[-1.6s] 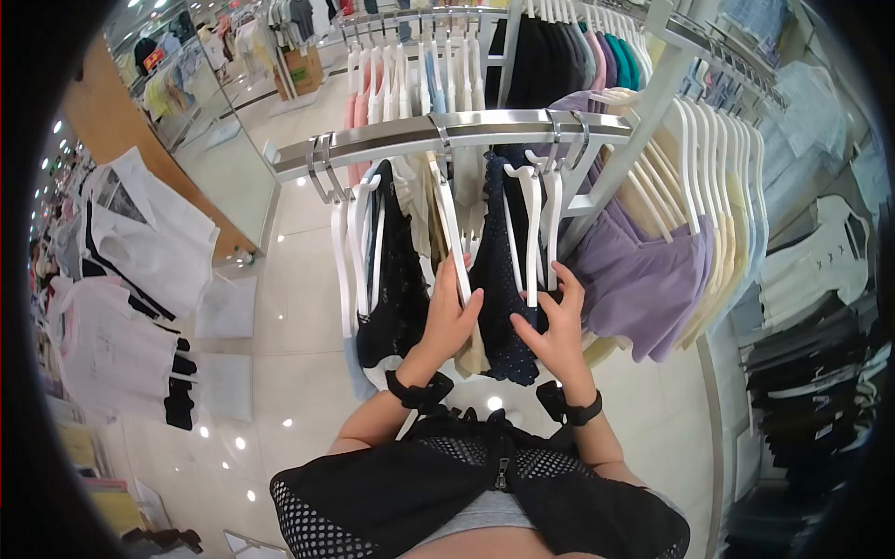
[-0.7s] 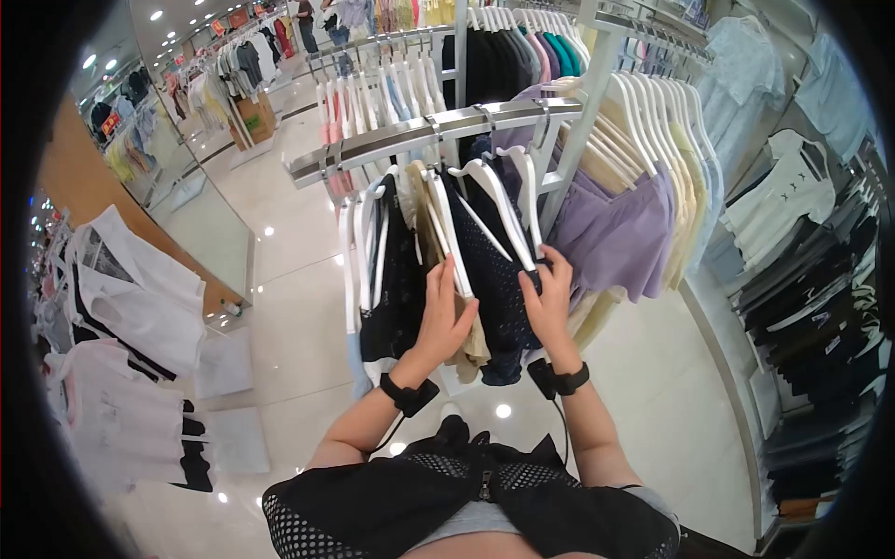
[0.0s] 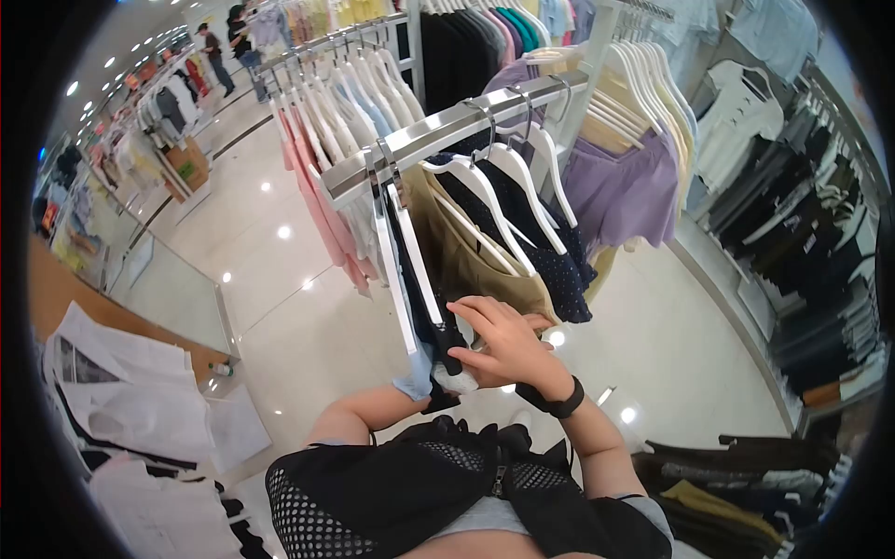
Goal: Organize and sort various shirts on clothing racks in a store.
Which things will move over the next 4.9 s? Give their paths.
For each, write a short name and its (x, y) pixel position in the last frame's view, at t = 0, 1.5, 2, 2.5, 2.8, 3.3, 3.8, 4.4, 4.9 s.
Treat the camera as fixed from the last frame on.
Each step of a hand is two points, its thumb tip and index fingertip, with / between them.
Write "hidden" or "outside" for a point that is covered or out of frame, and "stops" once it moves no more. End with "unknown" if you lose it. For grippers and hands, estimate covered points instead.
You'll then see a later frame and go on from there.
black lace top on white hanger: (439, 328) (515, 300) (566, 365) (581, 371) (562, 348) (530, 356) (563, 374) (553, 337) (498, 265)
khaki top on white hanger: (475, 259) (475, 259) (498, 244) (486, 260) (446, 273) (410, 285) (426, 289) (430, 273) (430, 267)
left hand: (503, 364)/(520, 346) (439, 256)/(448, 246) (532, 251)/(527, 229) (508, 268)/(496, 251) (473, 287)/(461, 271) (438, 301)/(426, 284) (451, 295)/(440, 267) (436, 280)/(418, 248) (465, 294)/(433, 257)
right hand: (456, 346)/(455, 305) (592, 333)/(600, 327) (631, 372)/(636, 361) (643, 372)/(646, 361) (622, 348)/(625, 337) (592, 351)/(593, 337) (619, 369)/(621, 357) (614, 342)/(618, 331) (559, 260)/(564, 246)

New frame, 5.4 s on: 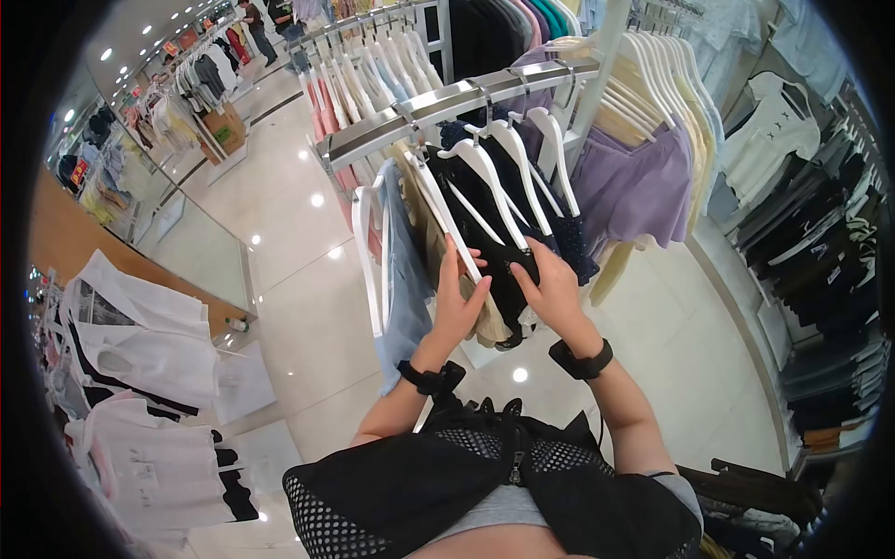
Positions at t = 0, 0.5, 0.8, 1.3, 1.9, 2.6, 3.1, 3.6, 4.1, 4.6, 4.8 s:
black lace top on white hanger: (489, 238) (479, 217) (478, 210) (479, 229) (478, 229) (506, 245) stops
plain light blue top on white hanger: (394, 279) (394, 279) (394, 279) (398, 287) (392, 272) (395, 275) (492, 278) stops
purple top on white hanger: (636, 182) (636, 182) (636, 182) (636, 182) (636, 182) (636, 182) (636, 182) (636, 182) (636, 182) (628, 149) (630, 156)
left hand: (486, 277)/(450, 229) (477, 327)/(459, 290) (425, 381)/(429, 372) (370, 204)/(350, 176) (374, 183)/(370, 192) (374, 208)/(364, 204) (405, 272)/(383, 247) (637, 261)/(624, 224) (683, 181)/(672, 142) (670, 169)/(650, 139) (673, 170)/(649, 141)
right hand: (515, 264)/(526, 242) (478, 285)/(481, 257) (480, 281)/(476, 246) (488, 274)/(486, 250) (508, 262)/(515, 246) (556, 267)/(564, 240) (649, 308)/(653, 283) (684, 321)/(688, 300) (722, 271)/(726, 255) (721, 173)/(725, 156) (712, 152)/(716, 132)

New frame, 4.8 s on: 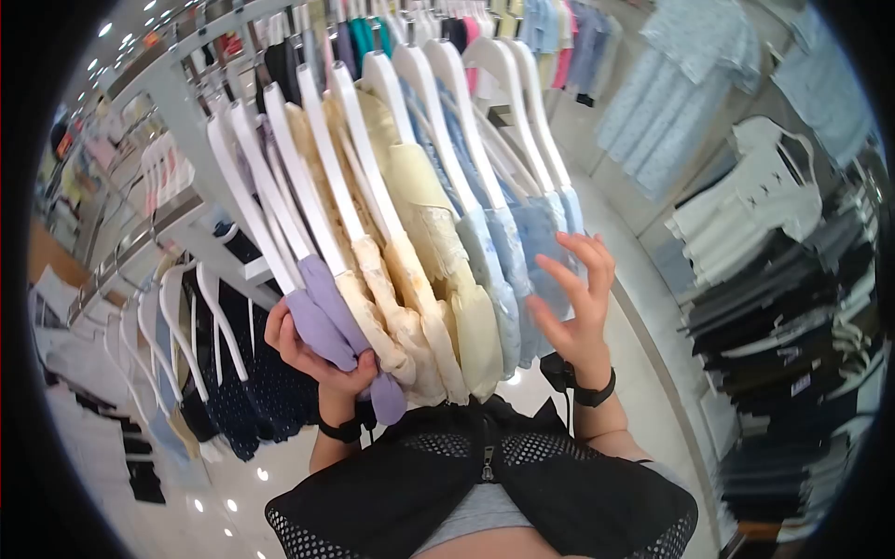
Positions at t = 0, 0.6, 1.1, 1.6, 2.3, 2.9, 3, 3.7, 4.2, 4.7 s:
pale yellow-green top on white hanger: (447, 259) (447, 259) (447, 259) (447, 259) (447, 259) (441, 223) (438, 213) (415, 197) (401, 167) (430, 221)
purple top on white hanger: (308, 310) (302, 326) (279, 351) stops
left hand: (376, 343)/(279, 313) (404, 360)/(291, 349) (364, 361)/(328, 336) (471, 357)/(468, 312) (492, 291)/(494, 229) (407, 335)/(422, 291) (402, 336)/(420, 295) (390, 332)/(407, 302) (388, 336)/(399, 303) (405, 334)/(384, 277)
right hand: (529, 294)/(538, 256) (528, 263)/(537, 210) (507, 275)/(507, 233) (543, 243)/(542, 218) (535, 270)/(519, 268) (466, 271)/(472, 191) (459, 253)/(469, 176) (415, 243)/(410, 205) (396, 171)/(404, 141) (444, 256)/(439, 227)

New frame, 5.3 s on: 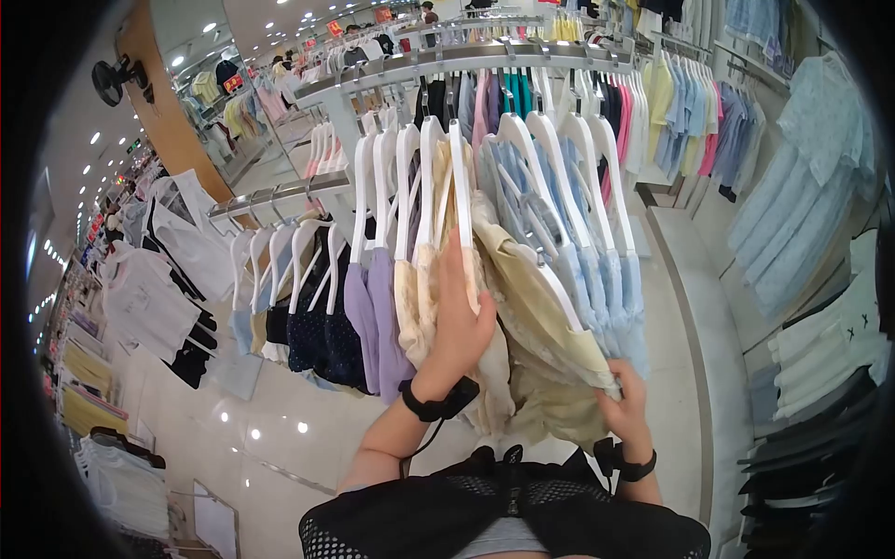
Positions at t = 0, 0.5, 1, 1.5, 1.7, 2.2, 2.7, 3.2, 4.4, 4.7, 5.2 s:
pale yellow-green top on white hanger: (545, 328) (587, 362) (585, 387) (594, 426) (595, 429) (558, 425) (543, 422) (556, 422) (548, 451) (528, 427) (487, 396)
purple top on white hanger: (385, 293) (385, 293) (385, 293) (385, 293) (385, 293) (385, 293) (385, 293) (385, 293) (459, 301) (447, 280) (447, 280)
cream floral top on white hanger: (407, 293) (407, 293) (407, 293) (407, 293) (407, 293) (407, 293) (415, 277) (443, 282) (471, 295) stops
cream floral top on white hanger: (427, 286) (427, 286) (450, 267) (483, 278) (481, 277) (490, 291) stops
cream floral top on white hanger: (470, 279) (504, 278) (505, 317) (515, 319) (515, 319) (503, 298) stops
left hand: (481, 290)/(457, 227) (505, 289)/(491, 222) (461, 308)/(442, 249) (491, 284)/(469, 228) (489, 279)/(466, 224) (443, 285)/(453, 230) (425, 284)/(407, 235) (445, 289)/(429, 236) (469, 315)/(452, 263) (418, 364)/(424, 310) (439, 301)/(440, 284)
right hand: (594, 382)/(599, 367) (637, 409)/(644, 396) (654, 406)/(658, 397) (665, 445)/(666, 436) (662, 451)/(662, 441) (630, 439)/(628, 428) (619, 433)/(616, 424) (627, 435)/(624, 426) (615, 445)/(609, 434) (615, 427)/(609, 413) (530, 423)/(531, 390)

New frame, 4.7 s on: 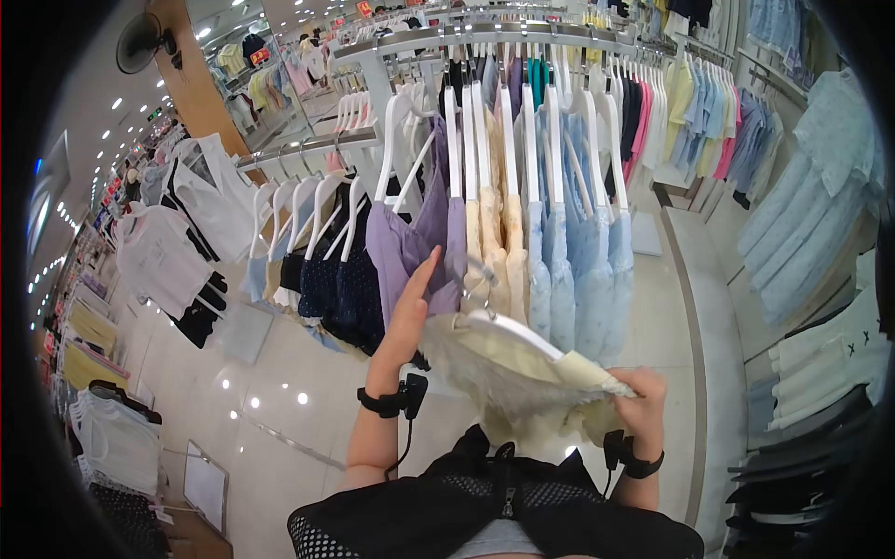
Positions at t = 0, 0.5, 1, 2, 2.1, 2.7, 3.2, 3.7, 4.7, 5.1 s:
pale yellow-green top on white hanger: (524, 377) (471, 335) (411, 270) (362, 175) (355, 167) (379, 153) (408, 128) (437, 162) (467, 184) (425, 192)
purple top on white hanger: (454, 245) (454, 245) (454, 245) (454, 245) (454, 245) (454, 245) (454, 245) (454, 245) (503, 225) (450, 231)
left hand: (425, 294)/(436, 251) (450, 250)/(453, 236) (454, 199)/(459, 202) (408, 209)/(420, 186) unknown
right hand: (611, 388)/(605, 371) (527, 369)/(530, 334) (476, 351)/(479, 273) (399, 202)/(419, 154) (394, 191)/(416, 142) (416, 218)/(418, 174) (482, 310)/(456, 263) (602, 255)/(605, 217) (592, 255)/(606, 205) (601, 254)/(611, 206)

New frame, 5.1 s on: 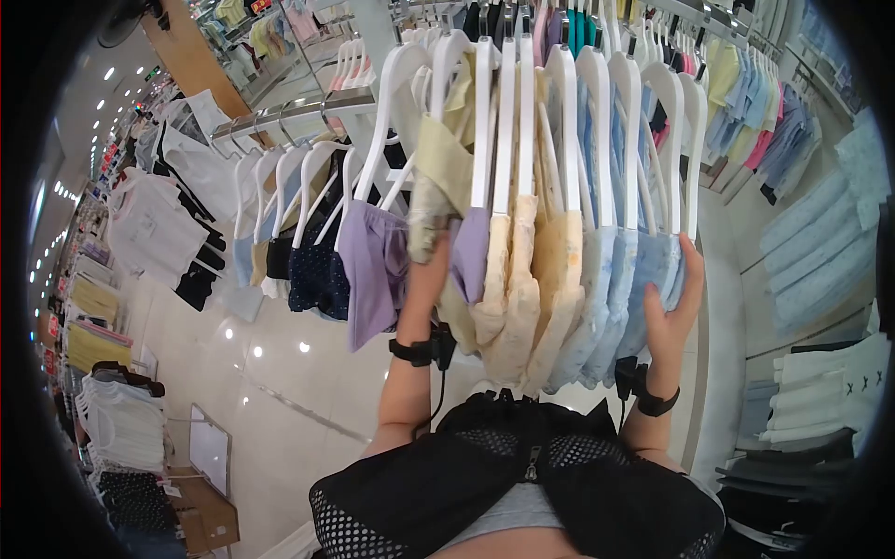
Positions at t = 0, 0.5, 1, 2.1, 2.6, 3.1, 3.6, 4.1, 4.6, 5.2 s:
pale yellow-green top on white hanger: (441, 196) (440, 201) (437, 216) (437, 216) (437, 216) (437, 216) (437, 216) (437, 216) (437, 216) (430, 237)
purple top on white hanger: (375, 249) (375, 249) (375, 249) (408, 228) (396, 208) (412, 312) (443, 397) (473, 426) (506, 457) (555, 469)
left hand: (445, 231)/(445, 214) (445, 258)/(442, 234) (412, 283)/(409, 264) (421, 226)/(436, 163) (411, 174)/(426, 145) (437, 311)/(423, 284) (464, 457)/(461, 425) (513, 482)/(535, 467) (493, 488)/(532, 466) (407, 238)/(399, 177)
right hand: (655, 286)/(680, 233) (654, 281)/(681, 230) (654, 280)/(681, 228) (654, 304)/(697, 264) (615, 362)/(649, 330) (585, 404)/(577, 390) (447, 464)/(453, 396) (525, 484)/(522, 452) (568, 493)/(575, 472) (640, 543)/(659, 527)

